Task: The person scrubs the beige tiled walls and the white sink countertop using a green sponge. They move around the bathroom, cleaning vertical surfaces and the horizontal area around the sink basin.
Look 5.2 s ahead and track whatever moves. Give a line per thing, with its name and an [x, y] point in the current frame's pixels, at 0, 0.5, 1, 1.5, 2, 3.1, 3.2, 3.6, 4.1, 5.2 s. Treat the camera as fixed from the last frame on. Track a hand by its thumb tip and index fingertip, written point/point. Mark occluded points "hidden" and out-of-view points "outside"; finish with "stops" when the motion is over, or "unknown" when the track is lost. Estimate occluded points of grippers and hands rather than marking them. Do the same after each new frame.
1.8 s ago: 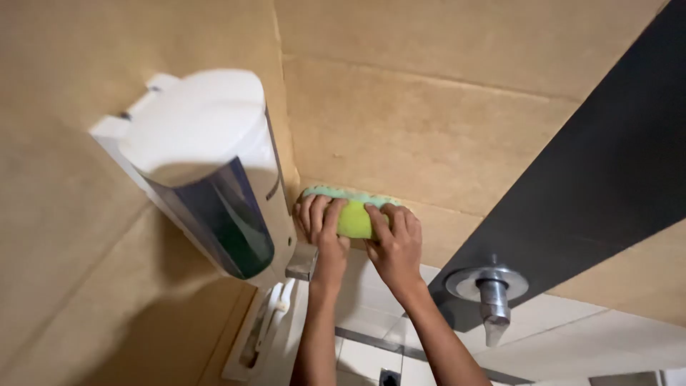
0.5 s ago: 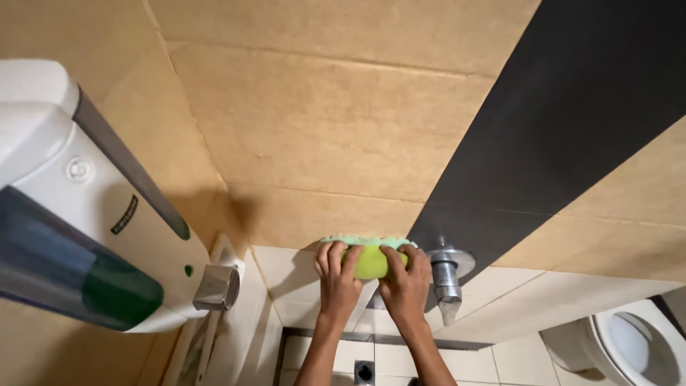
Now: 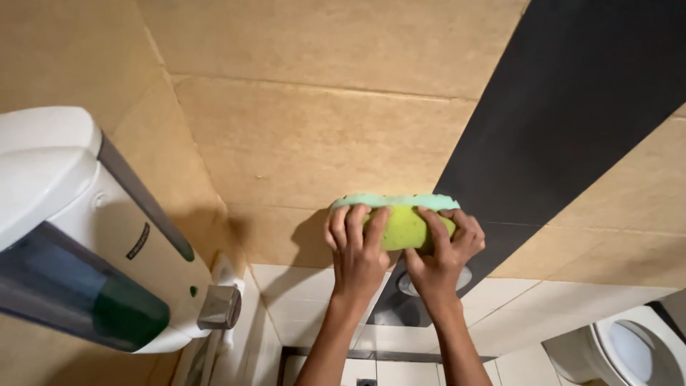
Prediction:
green sponge with mint scrubbing layer: [399, 222] [308, 204] [287, 142] [383, 136] [379, 195] [290, 44] [283, 20] outside [484, 106] [438, 189]
left hand: [374, 238]/[385, 211] [297, 207]/[292, 186] [281, 146]/[265, 119] [360, 143]/[369, 113] [362, 197]/[365, 178] [266, 54]/[265, 6] [254, 33]/outside outside [454, 117]/[482, 73] [408, 195]/[434, 174]
right hand: [411, 245]/[421, 212] [327, 231]/[327, 191] [309, 177]/[310, 127] [401, 167]/[416, 123] [393, 216]/[401, 183] [320, 99]/[319, 8] [317, 80]/outside outside [487, 140]/[527, 93] [453, 216]/[470, 178]

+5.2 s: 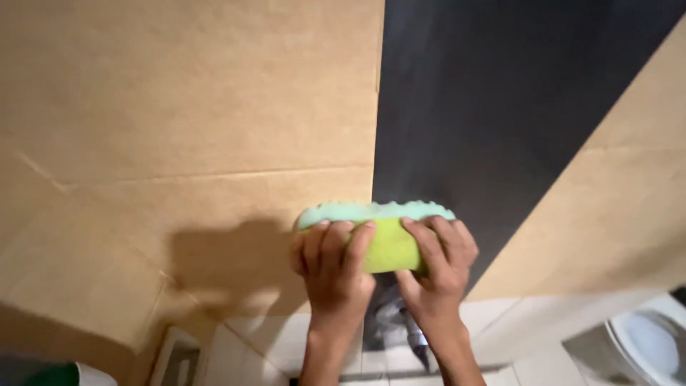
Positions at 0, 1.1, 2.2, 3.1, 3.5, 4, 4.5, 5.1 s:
green sponge with mint scrubbing layer: [379, 239] [517, 259] [526, 270] [486, 300] [411, 305] [379, 312] [449, 292] [511, 274]
left hand: [352, 247]/[368, 227] [500, 269]/[518, 251] [506, 272]/[526, 261] [468, 308]/[481, 292] [397, 316]/[407, 296] [363, 322]/[372, 304] [429, 299]/[439, 286] [486, 281]/[503, 270]
right hand: [402, 263]/[409, 226] [537, 276]/[544, 245] [541, 279]/[548, 258] [502, 310]/[505, 289] [431, 319]/[429, 294] [400, 327]/[391, 300] [472, 307]/[466, 281] [530, 290]/[538, 262]

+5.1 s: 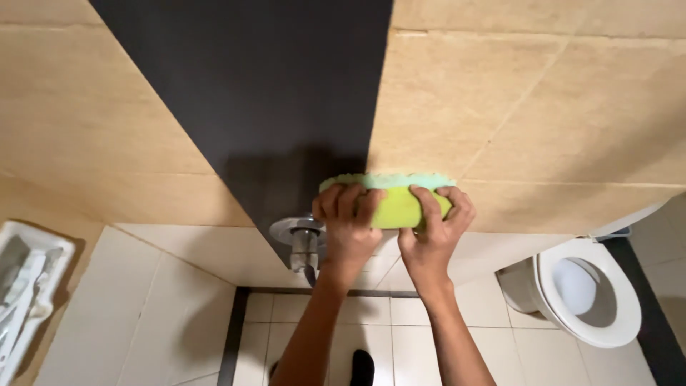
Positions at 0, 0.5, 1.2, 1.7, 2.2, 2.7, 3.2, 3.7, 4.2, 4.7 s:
green sponge with mint scrubbing layer: [390, 202] [403, 212] [452, 208] [575, 210] [573, 225] [543, 233] [482, 234] [505, 206] [536, 174] [612, 105]
left hand: [368, 207]/[379, 195] [378, 220]/[393, 204] [431, 213]/[441, 200] [541, 214]/[567, 200] [551, 229]/[569, 216] [529, 239]/[541, 225] [464, 240]/[478, 224] [479, 207]/[501, 194] [514, 176]/[537, 157] [559, 129]/[621, 74]
right hand: [411, 219]/[415, 190] [420, 230]/[425, 200] [472, 226]/[477, 196] [591, 231]/[602, 199] [588, 245]/[597, 216] [552, 252]/[562, 224] [497, 251]/[499, 224] [517, 227]/[528, 196] [550, 198]/[568, 161] [626, 140]/[679, 81]

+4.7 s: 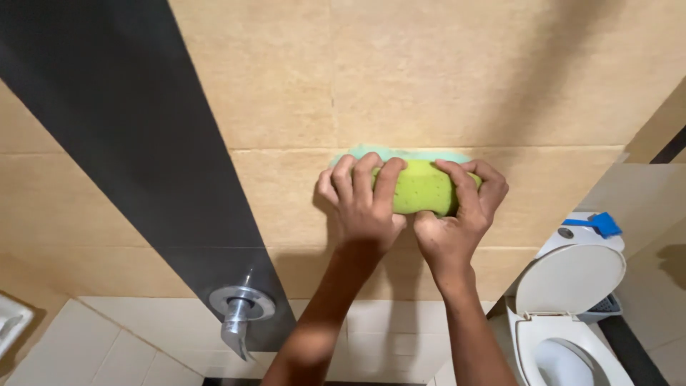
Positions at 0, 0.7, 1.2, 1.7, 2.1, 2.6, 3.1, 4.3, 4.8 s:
green sponge with mint scrubbing layer: [409, 183] [530, 187] [495, 242] [438, 240] [407, 183] [422, 120] [495, 7] [526, 135] [362, 142]
left hand: [387, 201]/[399, 163] [498, 202]/[523, 167] [485, 248]/[493, 230] [418, 239]/[430, 226] [391, 198]/[391, 165] [399, 140]/[407, 93] [460, 30]/outside [493, 141]/[522, 104] [346, 146]/[340, 116]
right hand: [434, 208]/[438, 167] [553, 208]/[563, 177] [511, 255]/[516, 233] [453, 258]/[456, 227] [423, 208]/[432, 168] [442, 149]/[456, 100] [511, 48]/outside [535, 155]/[556, 122] [378, 163]/[386, 121]

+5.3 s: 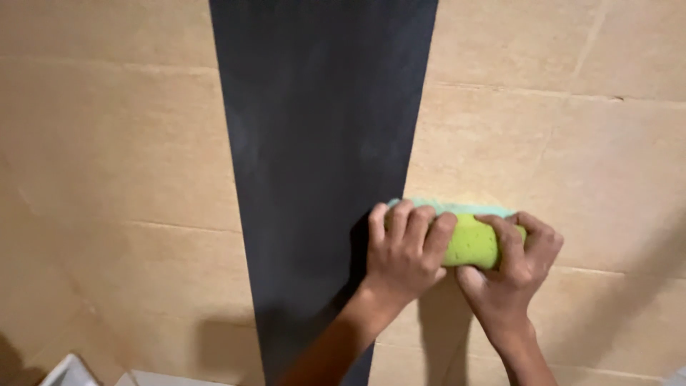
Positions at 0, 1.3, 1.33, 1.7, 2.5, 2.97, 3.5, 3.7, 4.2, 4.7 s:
green sponge with mint scrubbing layer: [459, 236] [420, 124] [412, 121] [336, 114] [331, 233] [232, 220] [182, 209] [183, 182] [190, 117] [84, 108]
left hand: [434, 231]/[446, 214] [393, 132]/[407, 88] [386, 128]/[400, 85] [305, 125]/[313, 79] [309, 232]/[316, 211] [219, 221]/[216, 197] [173, 203]/[165, 184] [173, 179]/[162, 155] [167, 116]/[158, 83] [69, 115]/[53, 77]
right hand: [471, 259]/[483, 221] [444, 155]/[457, 111] [437, 154]/[449, 108] [364, 144]/[367, 97] [351, 258]/[358, 220] [254, 240]/[247, 202] [203, 223]/[189, 189] [209, 196]/[192, 160] [227, 141]/[211, 98] [112, 130]/[90, 88]

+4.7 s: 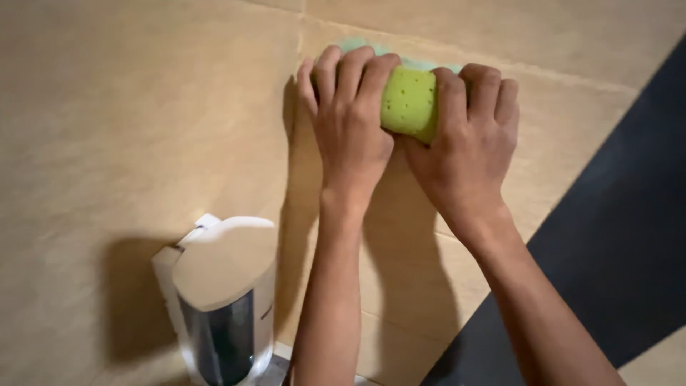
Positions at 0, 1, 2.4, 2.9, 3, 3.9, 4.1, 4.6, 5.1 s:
green sponge with mint scrubbing layer: [403, 96] [340, 249] outside outside outside outside hidden hidden hidden
left hand: [372, 99]/[394, 59] [333, 241]/[336, 230] outside outside outside outside outside unknown
right hand: [410, 124]/[441, 80] [363, 263]/[362, 236] outside outside outside outside unknown

